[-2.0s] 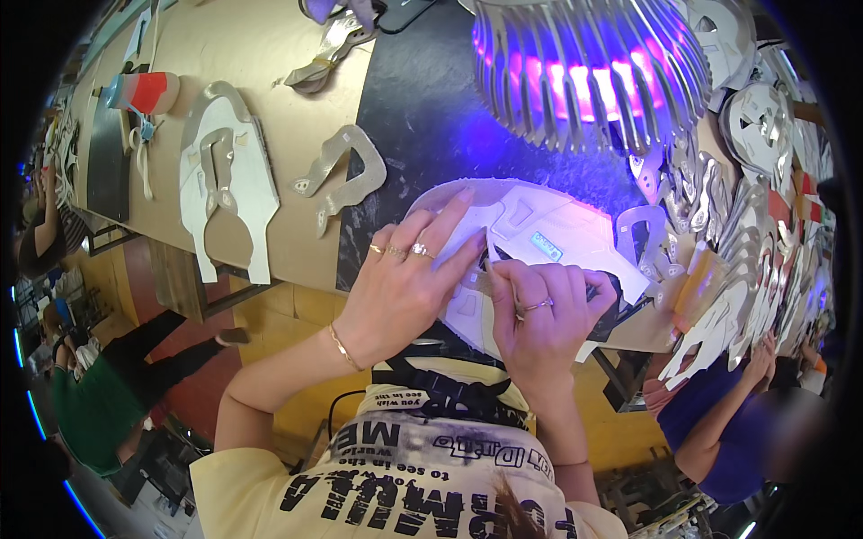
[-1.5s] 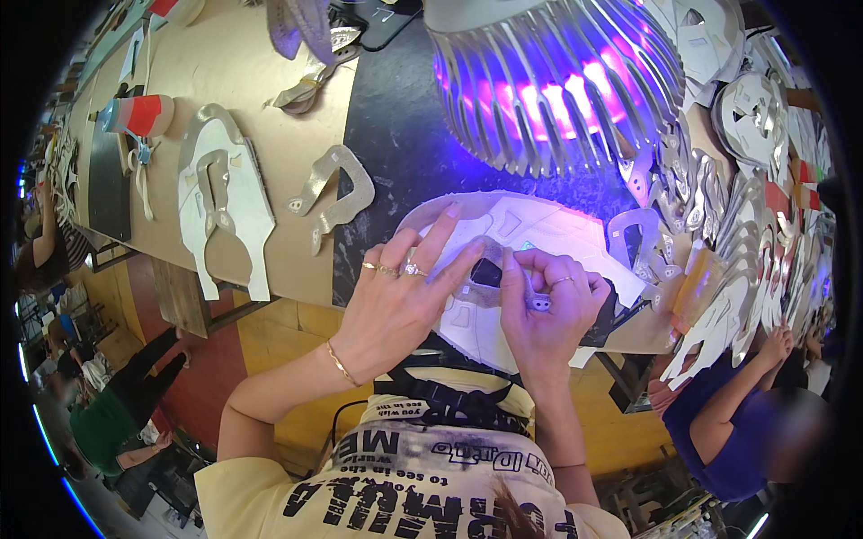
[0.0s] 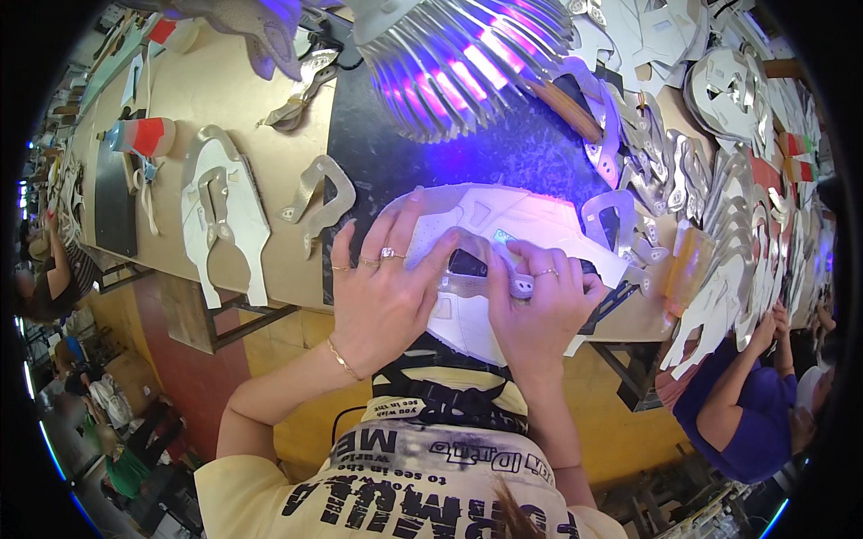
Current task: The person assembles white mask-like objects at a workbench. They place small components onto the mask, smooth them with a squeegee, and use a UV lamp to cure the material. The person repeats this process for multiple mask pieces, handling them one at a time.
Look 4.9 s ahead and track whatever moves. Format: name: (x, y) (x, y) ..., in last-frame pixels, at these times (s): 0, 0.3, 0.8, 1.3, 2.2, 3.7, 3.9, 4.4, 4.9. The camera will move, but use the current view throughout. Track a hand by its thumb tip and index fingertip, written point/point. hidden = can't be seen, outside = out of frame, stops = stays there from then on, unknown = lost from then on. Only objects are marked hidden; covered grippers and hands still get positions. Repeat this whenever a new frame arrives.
grey U-shaped eyelet overlay: (461, 261) (461, 258) (479, 264) (477, 261) (484, 274) (481, 266) (478, 264) stops
left hand: (423, 273)/(451, 234) (436, 283)/(474, 244) (432, 289)/(471, 246) (437, 291)/(468, 243) (427, 290)/(474, 248) (463, 301)/(511, 265) (453, 303)/(510, 268) (453, 297)/(510, 268) (459, 294)/(508, 262)
right hand: (501, 254)/(511, 250) (494, 277)/(500, 264) (499, 266)/(506, 260) (495, 294)/(509, 267) (512, 274)/(519, 263) (521, 295)/(538, 288) (519, 299)/(538, 270) (523, 297)/(533, 270) (532, 300)/(527, 264)

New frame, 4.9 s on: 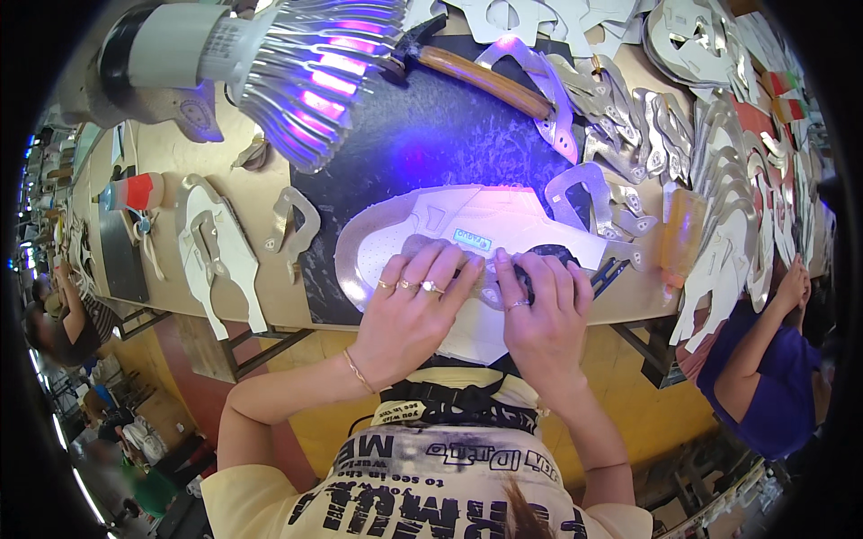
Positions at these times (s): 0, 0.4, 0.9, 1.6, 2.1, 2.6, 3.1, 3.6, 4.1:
white shoe upper with grey toe trim: (461, 243) (460, 246) (421, 217) (425, 213) (414, 214) (448, 215) (464, 233) (459, 232) (460, 225)
grey U-shaped eyelet overlay: (448, 263) (442, 256) (411, 209) (422, 205) (410, 211) (451, 211) (465, 227) (461, 223) (460, 222)
wooden-handled hammer: (467, 74) (467, 74) (472, 134) (478, 236) (469, 203) (501, 188) (511, 208) (503, 251) (521, 263)
left hand: (439, 296)/(480, 259) (440, 332)/(484, 304) (377, 319)/(410, 265) (446, 298)/(421, 224) (395, 277)/(357, 238) (424, 277)/(404, 226) (419, 278)/(398, 233) (411, 275)/(394, 234) (412, 276)/(407, 242)
right hand: (516, 293)/(502, 257) (545, 240)/(523, 207) (479, 86)/(496, 64) (522, 268)/(520, 227) (525, 236)/(525, 193) (553, 224)/(548, 180) (533, 244)/(536, 201) (529, 283)/(522, 251) (550, 293)/(550, 259)

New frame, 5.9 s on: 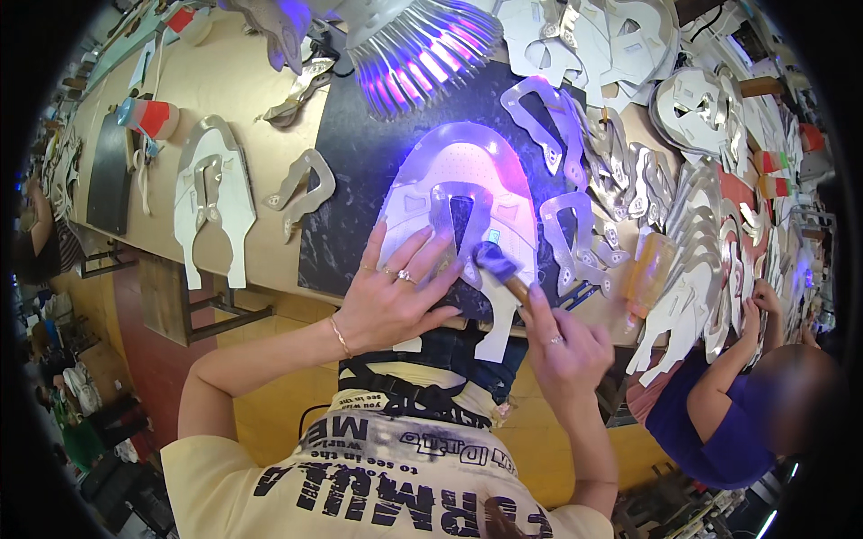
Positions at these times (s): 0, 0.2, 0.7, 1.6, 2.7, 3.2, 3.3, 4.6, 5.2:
white shoe upper with grey toe trim: (458, 226) (460, 218) (456, 234) (568, 210) (559, 6) (539, 8) stops
grey U-shaped eyelet overlay: (460, 218) (460, 213) (453, 230) (579, 217) outside (541, 2) stops
wooden-handled hammer: (512, 282) (515, 276) (555, 216) hidden (524, 184) stops
left hand: (449, 309)/(457, 267) (448, 307)/(453, 264) (406, 245)/(387, 220) (481, 147)/(506, 157) unknown
right hand: (535, 314)/(528, 285) (535, 310)/(541, 282) (560, 250)/(597, 220) (655, 186)/(636, 161) outside (690, 154)/(688, 146) (721, 228)/(715, 220) (640, 128)/(652, 120) (677, 115)/(678, 111)

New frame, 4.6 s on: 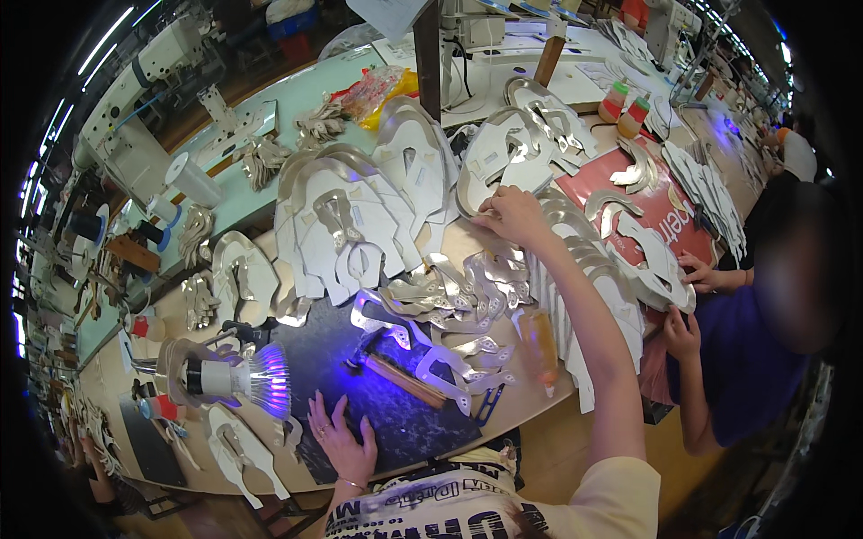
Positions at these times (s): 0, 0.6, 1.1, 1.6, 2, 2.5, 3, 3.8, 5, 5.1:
white shoe upper without eyelet overlay: (506, 162) (504, 161) (411, 374) (322, 452) (365, 477) (371, 498) (387, 503) (390, 504) (384, 477) (378, 470)
white shoe upper with grey toe trim: hidden hidden (513, 177) (504, 152) (454, 150) (397, 246) (422, 269) (420, 278) (360, 236) (353, 218)
left hand: (363, 421)/(341, 398) (368, 423)/(345, 402) (404, 411)/(385, 377) (286, 465)/(295, 436) (352, 492)/(355, 447) (368, 508)/(372, 469) (381, 515)/(388, 474) (379, 513)/(390, 475) (375, 483)/(382, 452) (375, 481)/(377, 448)
right hand: (477, 228)/(485, 208) (491, 195)/(492, 186) (449, 367)/(428, 344) (492, 189)/(491, 182) (511, 67)/(521, 13) (373, 144)/(394, 128) (397, 165)/(427, 165) (396, 180)/(422, 169) (379, 192)/(391, 190) (376, 174)/(387, 170)

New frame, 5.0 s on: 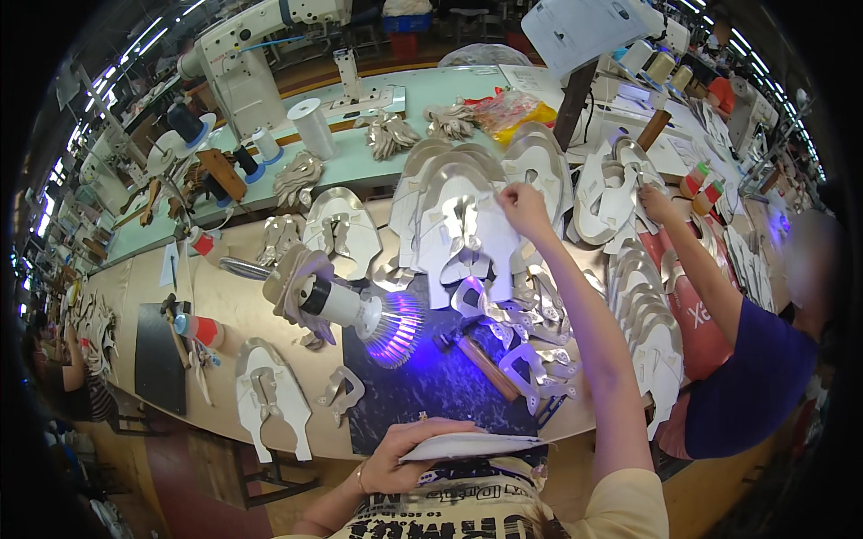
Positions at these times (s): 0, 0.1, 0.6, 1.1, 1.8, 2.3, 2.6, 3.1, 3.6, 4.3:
wooden-handled hammer: (481, 361) (481, 361) (481, 361) (481, 361) (481, 361) (481, 361) (481, 361) (480, 352) (523, 309) (569, 235)
white shoe upper without eyelet overlay: (469, 446) (466, 438) (464, 429) (465, 427) (460, 418) (442, 393) (431, 394) (427, 405) (436, 389) (447, 375)
white shoe upper with grey toe trim: (467, 232) (465, 214) (457, 205) (449, 183) (443, 202) (433, 202) stops
left hand: (442, 457)/(468, 423) (443, 455)/(464, 418) (435, 444)/(459, 410) (433, 444)/(461, 406) (431, 430)/(453, 397) (408, 357)/(439, 358) (371, 341)/(423, 347) (364, 354)/(414, 359) (385, 349)/(402, 338) (421, 383)/(392, 350)
right hand: (495, 199)/(504, 201) (497, 182)/(506, 182) (478, 191)/(496, 176) (474, 160)/(492, 135) (461, 181)/(478, 171) (491, 208)/(497, 193) (491, 335)/(499, 325) (478, 362)/(490, 344) (521, 306)/(523, 298) (562, 246)/(578, 232)

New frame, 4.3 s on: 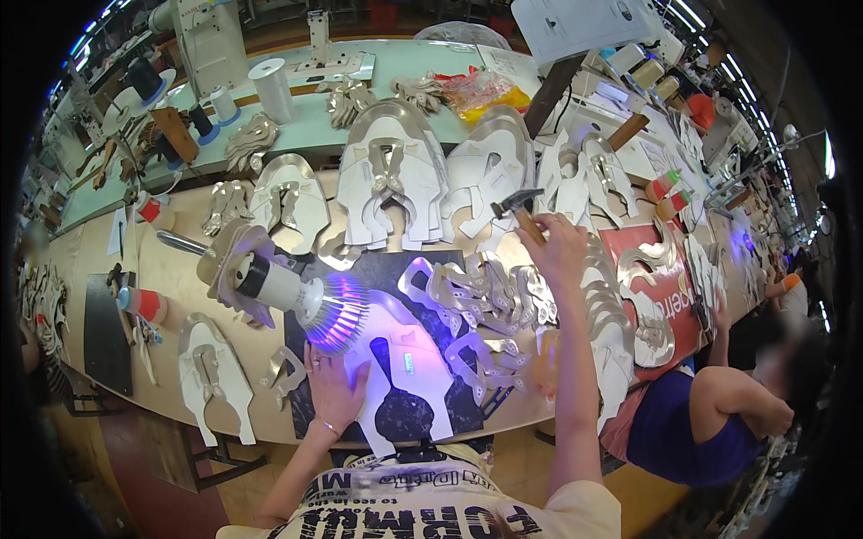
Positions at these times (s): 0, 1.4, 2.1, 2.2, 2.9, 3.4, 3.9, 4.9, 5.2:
wooden-handled hammer: (529, 225) (506, 233) stops
white shoe upper without eyelet overlay: (391, 358) (405, 369) (404, 366) (404, 366) (404, 371) (400, 374) (403, 374) stops
amber glue squeeze bottle: (545, 364) (576, 354) (451, 324) (448, 325) (435, 325) (426, 348) (445, 329) (440, 320) (429, 322)
left hand: (364, 366)/(335, 330) (367, 368)/(357, 328) (368, 354)/(359, 331) (372, 357)/(364, 332) (378, 357)/(369, 332) (377, 356)/(369, 332) (378, 379)/(359, 347) (375, 368)/(372, 347) (375, 370)/(371, 348)
right hand: (520, 235)/(537, 222) (584, 350)/(590, 320) (435, 323)/(463, 302) (431, 322)/(461, 301) (416, 321)/(447, 301) (419, 341)/(444, 320) (438, 318)/(467, 301) (421, 313)/(455, 293) (411, 317)/(441, 297)

